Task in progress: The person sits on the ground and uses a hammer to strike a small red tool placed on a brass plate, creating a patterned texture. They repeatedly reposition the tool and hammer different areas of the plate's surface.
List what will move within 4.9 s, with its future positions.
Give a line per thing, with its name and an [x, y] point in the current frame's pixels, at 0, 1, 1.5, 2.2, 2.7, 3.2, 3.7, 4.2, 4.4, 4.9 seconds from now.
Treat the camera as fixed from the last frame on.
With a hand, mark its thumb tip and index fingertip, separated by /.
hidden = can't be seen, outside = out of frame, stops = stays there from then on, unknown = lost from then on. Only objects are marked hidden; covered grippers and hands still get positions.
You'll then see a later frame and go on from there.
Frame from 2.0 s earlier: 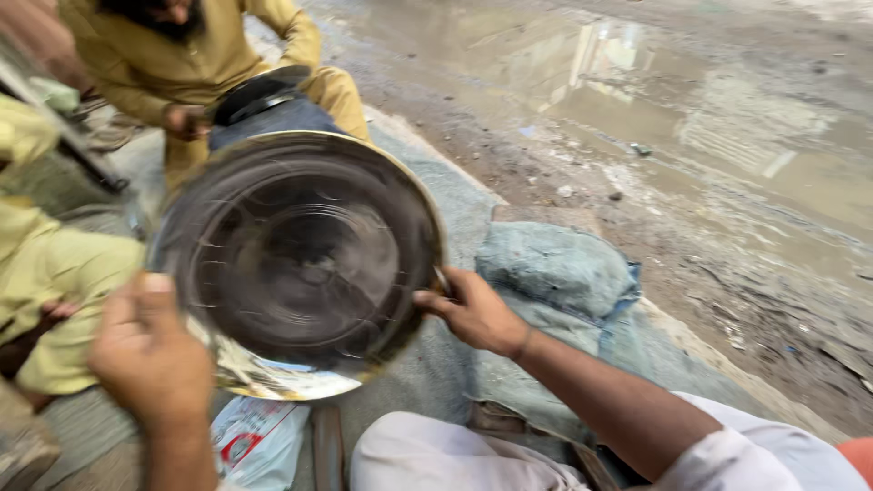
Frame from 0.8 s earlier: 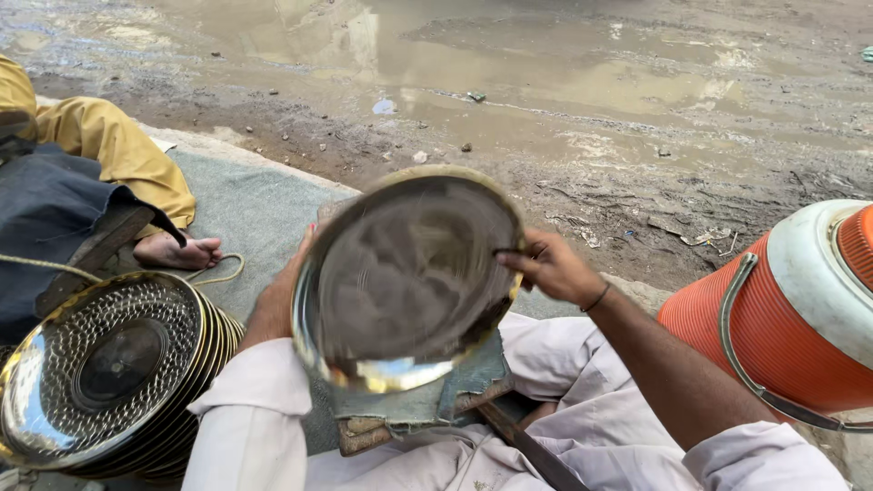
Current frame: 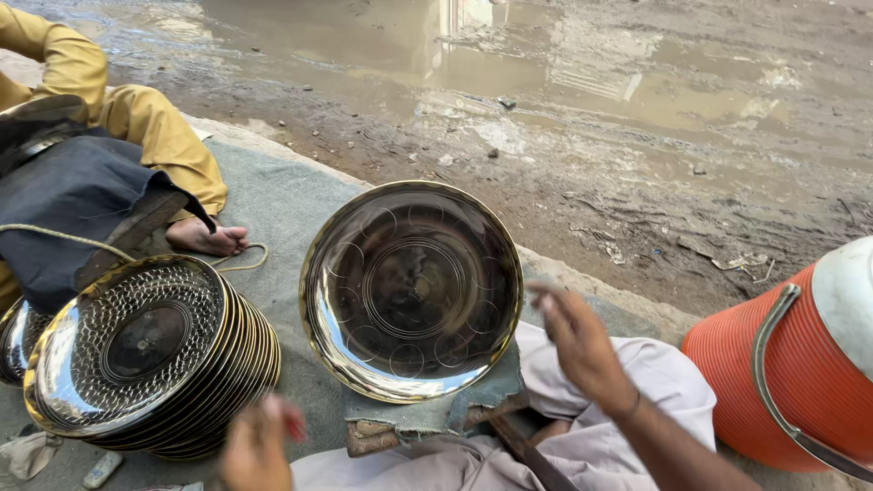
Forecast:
round brass plate: [411, 291] [411, 291] [411, 291] [411, 291] [409, 289] [382, 274] [396, 261] stops
small red punch tool: [291, 423] [113, 398] [9, 383] [313, 331] [417, 279] [394, 321] [395, 280] [449, 278] [443, 278] [432, 287]
long dark wooden mallet stick: [532, 457] [511, 427] [488, 434] [587, 344] [525, 191] [500, 232] [514, 295] [582, 296] [565, 277] [530, 277]
light brown wooden block: hidden outside [35, 376] [84, 394] stops
left hand: [273, 402]/[285, 405] outside [69, 387]/[10, 391] [303, 333]/[299, 316] [429, 296]/[416, 255] [404, 332]/[388, 321] [411, 293]/[394, 256] [446, 296]/[451, 256] [445, 298]/[446, 256] [437, 298]/[430, 261]
right hand: [540, 305]/[526, 289] [524, 453]/[530, 423] [518, 467]/[519, 447] [563, 394]/[562, 334] [509, 264]/[538, 232] [480, 297]/[496, 251] [504, 342]/[518, 302] [585, 353]/[580, 271] [578, 335]/[568, 256] [576, 331]/[547, 258]

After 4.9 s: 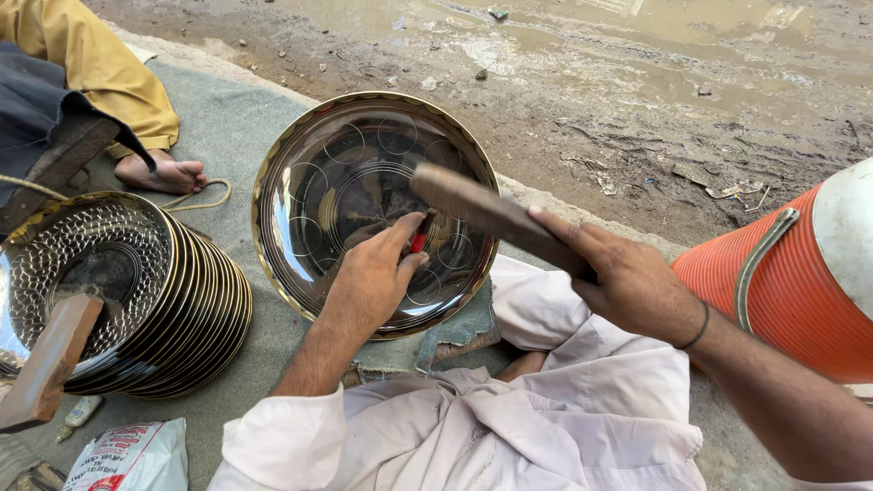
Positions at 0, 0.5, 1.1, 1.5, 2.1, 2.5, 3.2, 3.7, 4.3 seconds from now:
round brass plate: [375, 215] [375, 215] [375, 215] [375, 215] [375, 215] [388, 223] [390, 215] [376, 205] [364, 191]
small red punch tool: [419, 240] [374, 252] [407, 245] [412, 249] [423, 264] [258, 222] [277, 271] [294, 316] [410, 256]
long dark wooden mallet stick: [525, 229] [477, 212] [465, 164] [496, 174] [566, 241] [518, 230] [533, 223] [499, 248] [553, 269]
left hand: [425, 253]/[417, 212] [393, 263]/[368, 223] [418, 264]/[400, 222] [425, 272]/[406, 226] [425, 277]/[421, 227] [268, 219]/[264, 195] [322, 249]/[325, 244] [279, 319]/[287, 298] [416, 276]/[411, 232]
right hand: [572, 287]/[546, 208] [502, 268]/[503, 192] [520, 219]/[468, 128] [554, 237]/[510, 161] [566, 300]/[564, 226] [489, 276]/[502, 248] [496, 266]/[515, 250] [482, 299]/[502, 262] [573, 295]/[525, 228]

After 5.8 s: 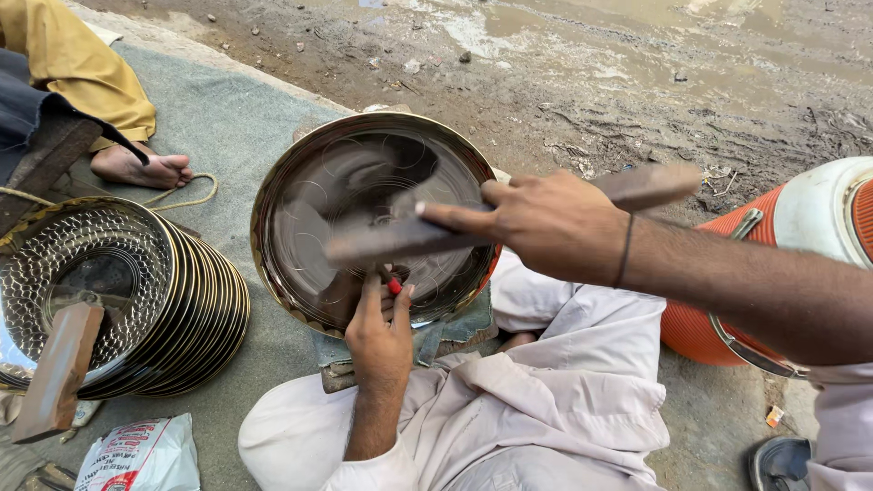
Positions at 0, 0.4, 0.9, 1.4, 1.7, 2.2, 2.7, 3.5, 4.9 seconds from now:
small red punch tool: [393, 284] [441, 287] [380, 292] [395, 279] [432, 284] [394, 279] [383, 289] [421, 274] [409, 270]
long dark wooden mallet stick: [507, 215] [544, 295] [506, 255] [495, 217] [528, 287] [545, 272] [474, 214] [520, 239] [509, 221]
left hand: [408, 292]/[381, 267] [436, 305]/[445, 273] [400, 299]/[365, 277] [408, 292]/[384, 261] [435, 302]/[438, 263] [408, 295]/[389, 263] [402, 303]/[377, 275] [429, 291]/[418, 255] [426, 284]/[409, 252]
right hand: [505, 229]/[425, 192] [564, 339]/[564, 267] [521, 266]/[458, 232] [516, 224]/[443, 205] [579, 338]/[544, 268] [564, 329]/[569, 251] [489, 229]/[406, 206] [560, 271]/[519, 203] [533, 240]/[475, 173]

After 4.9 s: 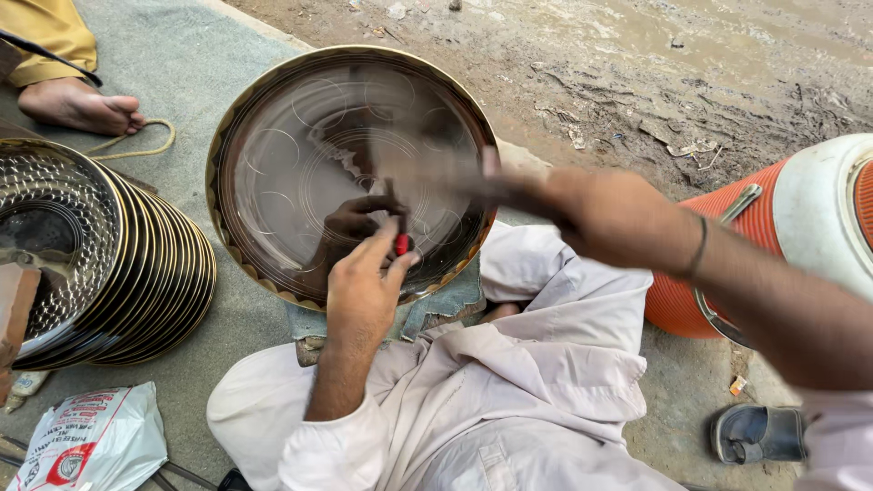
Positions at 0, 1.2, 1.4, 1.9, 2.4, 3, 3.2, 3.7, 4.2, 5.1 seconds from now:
small red punch tool: [401, 240] [373, 255] [370, 264] [380, 255] [436, 253] [442, 269] [439, 259] [387, 252] [376, 262] [410, 237]
long dark wooden mallet stick: [518, 192] [482, 170] [489, 159] [525, 148] [546, 265] [563, 285] [588, 264] [544, 217] [521, 154] [540, 160]
left hand: [419, 257]/[401, 220] [396, 264]/[366, 244] [394, 263]/[366, 255] [401, 257]/[376, 241] [435, 272]/[444, 232] [439, 284]/[454, 251] [438, 276]/[451, 243] [411, 260]/[377, 227] [398, 259]/[363, 247] [430, 253]/[411, 221]
right hand: [541, 215]/[487, 135] [476, 188]/[392, 136] [455, 176]/[369, 148] [477, 173]/[396, 162] [588, 311]/[561, 244] [571, 330]/[594, 270] [564, 321]/[594, 262] [562, 278]/[576, 196] [456, 183]/[374, 164] [550, 182]/[470, 126]

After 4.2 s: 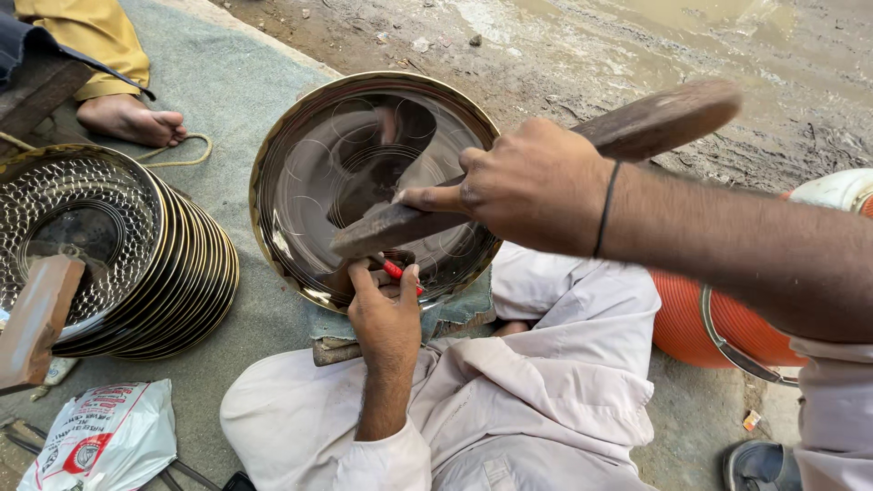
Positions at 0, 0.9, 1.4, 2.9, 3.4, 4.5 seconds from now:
small red punch tool: [393, 270] [425, 248] [389, 215] [415, 210] [393, 226] [468, 237]
long dark wooden mallet stick: [532, 170] [549, 177] [529, 227] [520, 195] [498, 199] [536, 258]
left hand: [413, 269]/[381, 256] [444, 263]/[427, 234] [417, 242]/[404, 207] [423, 220]/[407, 184] [415, 225]/[387, 205] [441, 248]/[475, 230]
right hand: [471, 195]/[398, 175] [558, 198]/[486, 144] [509, 279]/[547, 218] [566, 230]/[517, 177] [523, 201]/[437, 170] [512, 313]/[553, 258]

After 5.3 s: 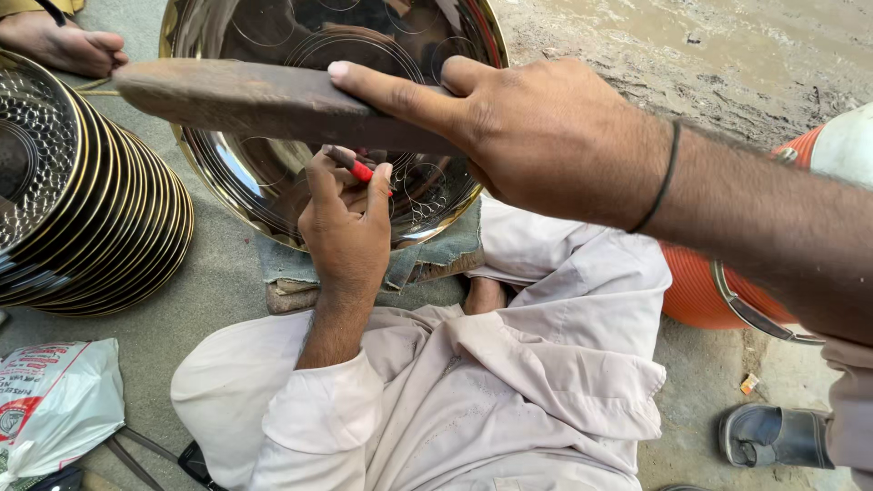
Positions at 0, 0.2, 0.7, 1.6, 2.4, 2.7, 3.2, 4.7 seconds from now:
small red punch tool: [359, 169] [377, 163] [417, 150] [387, 156] [405, 150] [426, 158] [443, 176] [436, 168]
long dark wooden mallet stick: [409, 116] [429, 82] [557, 104] [495, 110] [493, 79] [541, 117] [577, 160] [513, 148]
left hand: [386, 171]/[350, 159] [402, 164]/[367, 130] [425, 169]/[423, 107] [404, 167]/[375, 122] [419, 172]/[401, 115] [430, 178]/[439, 121] [435, 193]/[458, 152] [437, 190]/[449, 135]
right hand: [440, 131]/[330, 53] [520, 115]/[418, 31] [548, 173]/[584, 54] [542, 137]/[470, 38] [569, 116]/[497, 33] [562, 206]/[546, 104] [537, 239]/[584, 160] [559, 212]/[567, 106]

